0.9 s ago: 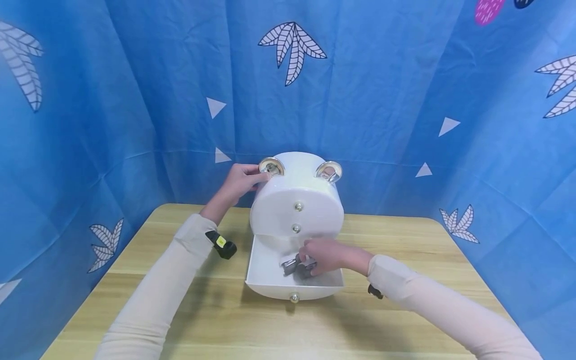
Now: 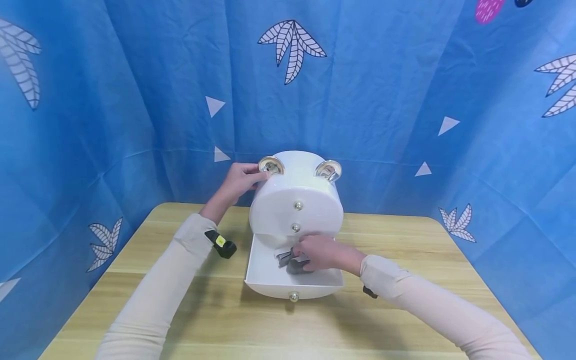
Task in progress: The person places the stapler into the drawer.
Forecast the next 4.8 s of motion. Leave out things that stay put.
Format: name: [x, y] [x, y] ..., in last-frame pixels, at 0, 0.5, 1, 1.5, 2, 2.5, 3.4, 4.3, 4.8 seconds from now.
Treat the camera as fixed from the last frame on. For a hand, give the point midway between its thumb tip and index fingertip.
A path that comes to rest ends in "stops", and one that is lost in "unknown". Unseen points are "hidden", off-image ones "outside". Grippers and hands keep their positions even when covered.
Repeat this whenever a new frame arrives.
white drawer with pearl knob: [293, 276] [293, 276] [293, 276] [293, 276] [293, 276] [295, 276] [295, 265] [295, 249] [293, 244]
right hand: [299, 265] [296, 262] [297, 271] [298, 313] [294, 318] [292, 307] [290, 286] [289, 261] [288, 252]

